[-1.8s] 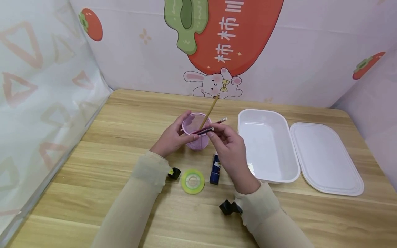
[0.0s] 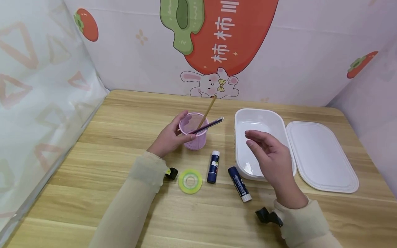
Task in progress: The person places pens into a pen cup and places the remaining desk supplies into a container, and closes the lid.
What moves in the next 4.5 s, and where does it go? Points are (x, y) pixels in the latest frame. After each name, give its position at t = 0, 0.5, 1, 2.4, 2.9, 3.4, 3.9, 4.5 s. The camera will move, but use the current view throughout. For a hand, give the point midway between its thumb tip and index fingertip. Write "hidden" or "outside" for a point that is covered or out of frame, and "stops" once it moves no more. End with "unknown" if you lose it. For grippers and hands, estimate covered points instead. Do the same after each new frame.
right hand: (249, 138) (263, 132) (278, 129) (288, 129) (291, 130) (289, 132) stops

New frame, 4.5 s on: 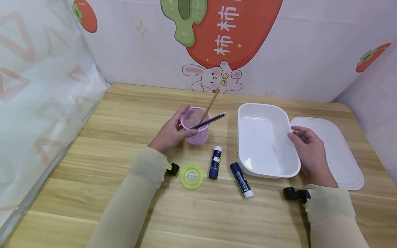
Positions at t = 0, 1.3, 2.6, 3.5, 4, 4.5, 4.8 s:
blue and white glue stick: (215, 163) (215, 163) (215, 163) (215, 163) (215, 163) (217, 168) (218, 170)
left hand: (193, 117) (192, 114) (209, 134) (221, 150) (220, 151) stops

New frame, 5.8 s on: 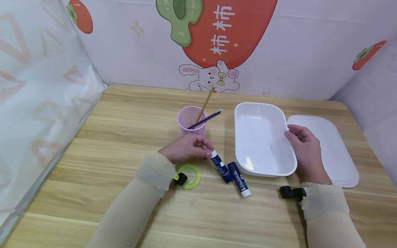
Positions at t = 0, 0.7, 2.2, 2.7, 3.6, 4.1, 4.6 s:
blue and white glue stick: (221, 167) (220, 164) (234, 144) (237, 147) (243, 147) (257, 157) (257, 157)
left hand: (212, 154) (212, 152) (218, 138) (222, 142) (226, 146) (228, 148) (228, 155)

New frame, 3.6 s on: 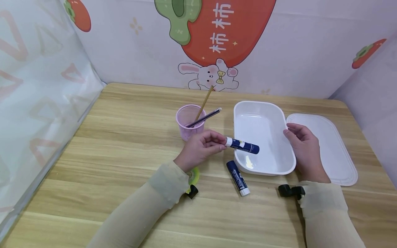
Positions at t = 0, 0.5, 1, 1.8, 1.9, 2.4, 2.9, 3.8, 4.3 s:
blue and white glue stick: (243, 145) (257, 156) stops
blue and white glue stick: (238, 178) (238, 178) (238, 178) (238, 178) (238, 178) (238, 181) (237, 184) (233, 192) (234, 190)
left hand: (225, 145) (227, 147) (227, 154) (227, 163) (228, 164) (231, 166) (231, 168) (229, 178) (227, 177)

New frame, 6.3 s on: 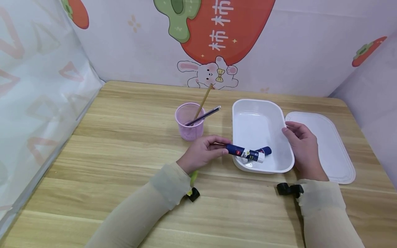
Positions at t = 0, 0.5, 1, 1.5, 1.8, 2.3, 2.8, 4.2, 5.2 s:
blue and white glue stick: (245, 153) (242, 147) (242, 147) (242, 146) (242, 146) (238, 143) stops
left hand: (230, 148) (227, 145) (228, 148) (227, 149) (227, 149) (227, 149) (227, 147) (205, 144) (196, 157)

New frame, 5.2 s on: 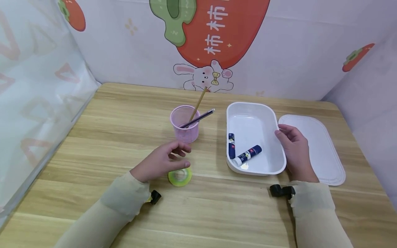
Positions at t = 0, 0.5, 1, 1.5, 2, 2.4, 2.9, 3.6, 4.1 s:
yellow-green tape roll: (180, 174) (180, 174) (180, 174) (176, 175) (176, 177) (174, 176) (176, 172) (180, 166) (184, 167)
left hand: (190, 158) (186, 163) (181, 163) (180, 165) (181, 166) (180, 169) (180, 164) (183, 158) (186, 160)

